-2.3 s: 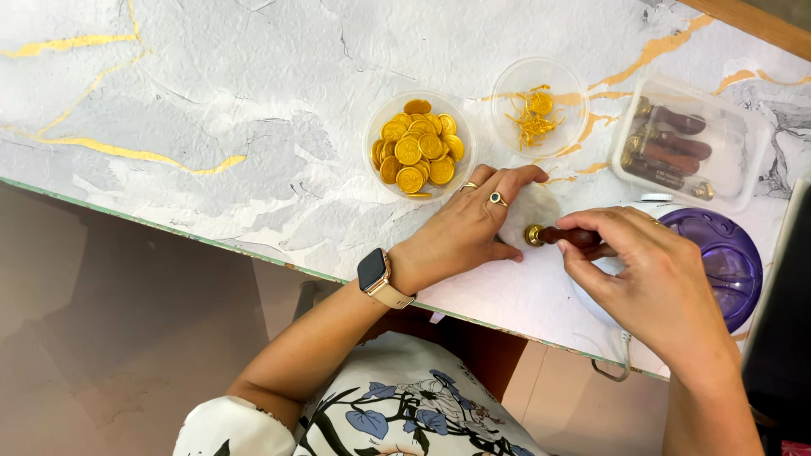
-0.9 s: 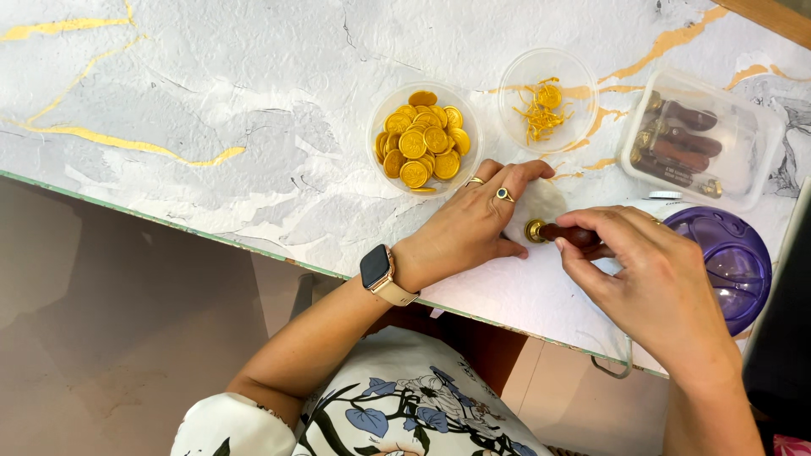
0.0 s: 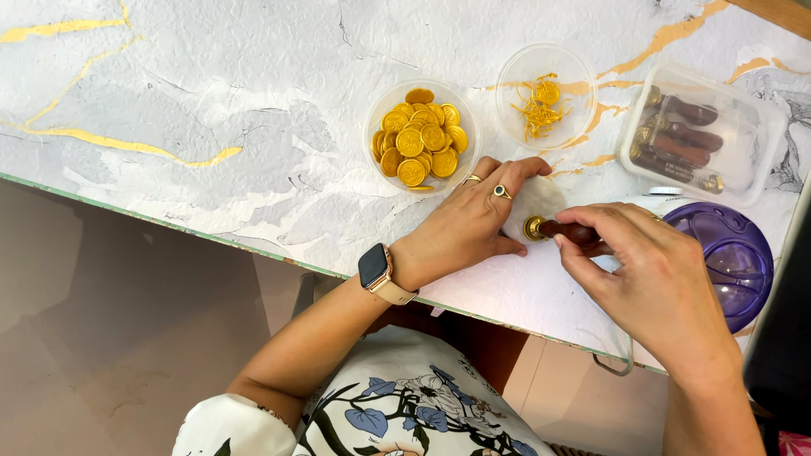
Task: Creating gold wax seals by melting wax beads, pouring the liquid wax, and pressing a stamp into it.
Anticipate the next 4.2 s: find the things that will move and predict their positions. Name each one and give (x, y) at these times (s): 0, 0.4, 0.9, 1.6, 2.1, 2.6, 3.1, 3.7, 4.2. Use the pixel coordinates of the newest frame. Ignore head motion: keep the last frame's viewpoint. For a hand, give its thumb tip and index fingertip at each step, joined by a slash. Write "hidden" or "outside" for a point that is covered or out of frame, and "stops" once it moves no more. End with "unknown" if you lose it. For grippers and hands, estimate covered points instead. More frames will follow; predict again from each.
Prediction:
right hand: (564, 238)/(563, 217) (567, 239)/(562, 218) (557, 249)/(552, 201) (566, 243)/(559, 211) (567, 243)/(561, 209) (569, 247)/(562, 213) (568, 245)/(564, 213) (577, 245)/(574, 210) (564, 232)/(578, 201)

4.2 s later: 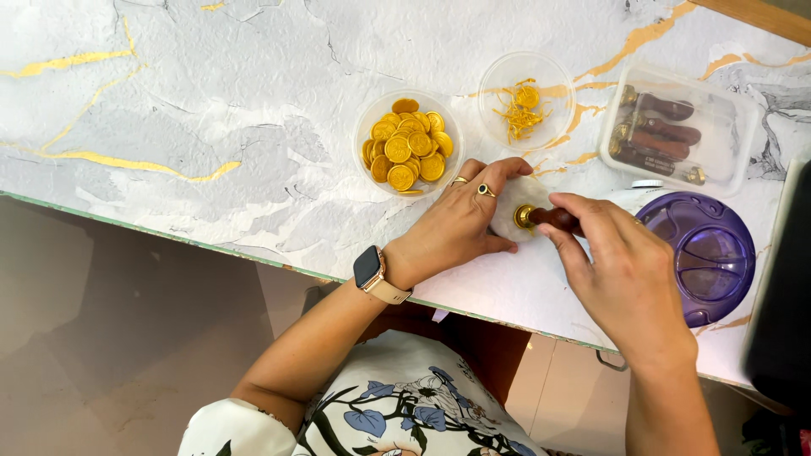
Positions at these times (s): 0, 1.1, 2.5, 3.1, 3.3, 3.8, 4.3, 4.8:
brass wax stamp with wooden handle: (550, 218) (611, 232) (585, 215) (611, 217) (609, 228) (572, 222) (554, 221) (561, 284)
gold wax seal: (523, 217) (556, 224) (544, 212) (558, 210) (553, 219) (535, 216) (524, 217) (526, 251)
left hand: (514, 253)/(522, 177) (547, 246)/(525, 167) (498, 115)/(584, 49) (547, 236)/(545, 134) (550, 245)/(540, 141) (500, 115)/(599, 46) (497, 193)/(567, 119) (525, 255)/(521, 189)
right hand: (547, 226)/(557, 195) (609, 223)/(654, 205) (575, 211)/(609, 196) (603, 209)/(648, 199) (604, 215)/(651, 208) (561, 223)/(579, 201) (547, 224)/(559, 203) (559, 294)/(585, 288)

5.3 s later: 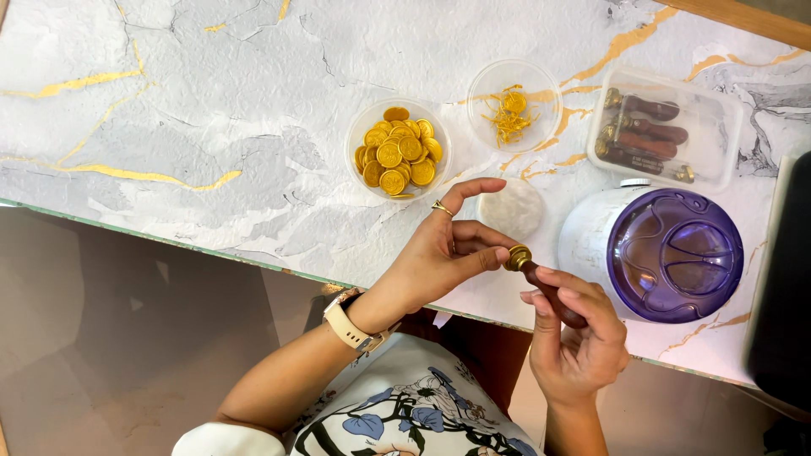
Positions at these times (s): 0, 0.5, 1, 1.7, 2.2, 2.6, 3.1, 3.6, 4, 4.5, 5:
brass wax stamp with wooden handle: (546, 285) (549, 271) (546, 259) (554, 248) (551, 239) (553, 235) (541, 218) (522, 217) (549, 221) (565, 237) (570, 239)
gold wax seal: (516, 256) (523, 242) (524, 233) (520, 235) (517, 233) (521, 229) (514, 218) (503, 218) (515, 216) (529, 238) (535, 233)
left hand: (507, 255)/(503, 190) (498, 243)/(496, 183) (499, 257)/(490, 182) (496, 260)/(506, 184) (497, 260)/(492, 173) (492, 266)/(487, 171) (474, 249)/(471, 155) (485, 248)/(501, 159) (482, 260)/(509, 170) (490, 281)/(506, 180) (493, 280)/(514, 181)
right hand: (544, 297)/(570, 294) (545, 283)/(574, 283) (537, 269)/(567, 267) (546, 252)/(578, 236) (541, 238)/(574, 217) (540, 235)/(577, 216) (535, 217)/(549, 194) (526, 215)/(520, 187) (553, 222)/(554, 197) (561, 231)/(594, 213) (556, 231)/(603, 221)

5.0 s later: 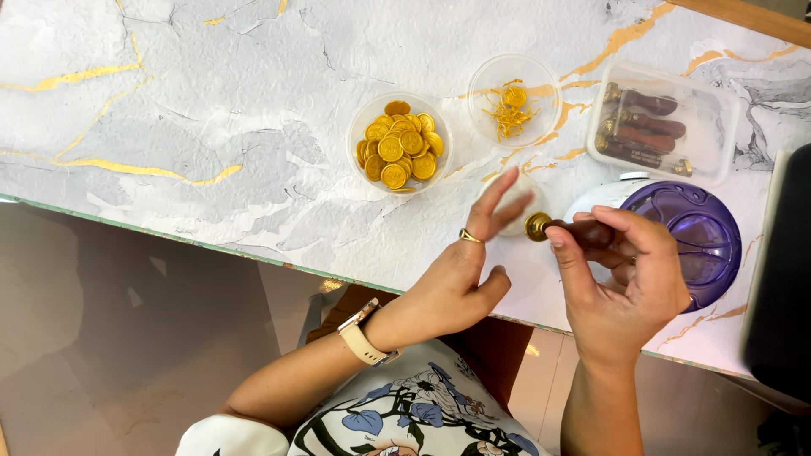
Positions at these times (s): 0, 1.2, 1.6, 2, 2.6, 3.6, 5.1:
brass wax stamp with wooden handle: (570, 232) (567, 244) (563, 242) (567, 244) (568, 244) (559, 238) (555, 237)
gold wax seal: (536, 227) (524, 234) (520, 231) (521, 234) (523, 234) (518, 232) (514, 225)
left hand: (495, 273)/(516, 174) (515, 236)/(493, 155) (511, 229)/(490, 151) (512, 228)/(495, 156) (515, 234)/(502, 157) (512, 237)/(507, 165) (513, 240)/(503, 159)
right hand: (557, 224)/(603, 213) (551, 233)/(611, 235) (548, 235)/(606, 235) (547, 226)/(581, 231) (551, 226)/(582, 234) (543, 233)/(585, 229) (551, 237)/(577, 231)

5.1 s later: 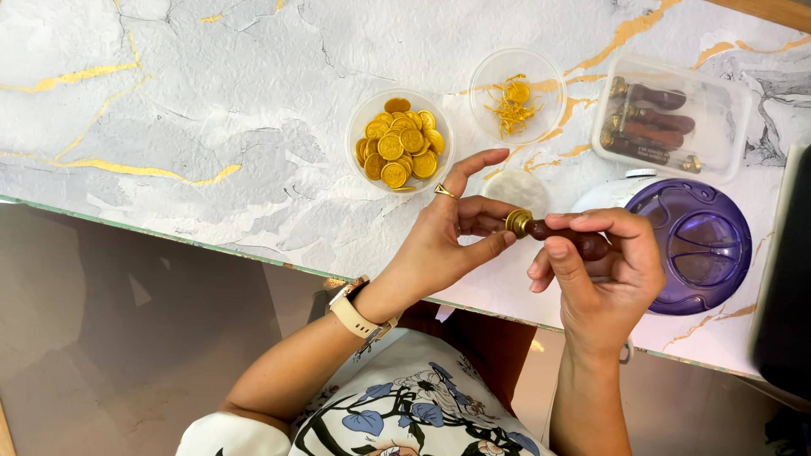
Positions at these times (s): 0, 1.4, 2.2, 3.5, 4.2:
brass wax stamp with wooden handle: (558, 236) (550, 237) (566, 236) (565, 243) (599, 228)
gold wax seal: (516, 223) (516, 228) (530, 224) (523, 229) (489, 216)
left hand: (515, 238)/(505, 156) (513, 236)/(510, 158) (512, 248)/(486, 146) (518, 239)/(497, 151) (480, 213)/(484, 165)
right hand: (554, 236)/(581, 229) (564, 255)/(560, 226) (582, 259)/(588, 232) (589, 267)/(596, 236) (629, 245)/(630, 220)

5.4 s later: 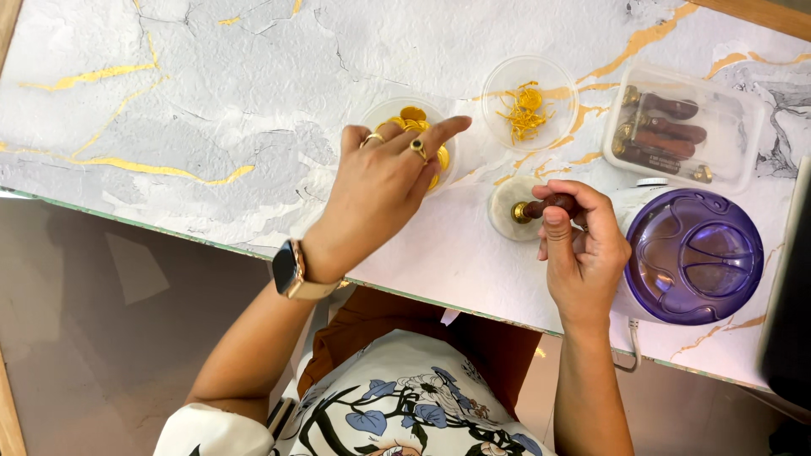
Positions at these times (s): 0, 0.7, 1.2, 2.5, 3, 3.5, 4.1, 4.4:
brass wax stamp with wooden handle: (545, 208) (592, 163) (586, 167) stops
purple translucent lid: (694, 256) (694, 256) (694, 256) hidden (674, 125) stops
clear round tub of gold seals: (408, 148) (420, 165) stops
left hand: (434, 170)/(461, 118) (442, 219)/(438, 177) (403, 176)/(459, 147) (462, 192)/(498, 180) (424, 196)/(442, 173) (430, 190)/(434, 188) (500, 221)/(493, 187) (501, 232)/(498, 168)
right hand: (555, 203)/(552, 189) (608, 178)/(584, 146) (582, 177)/(583, 150) unknown

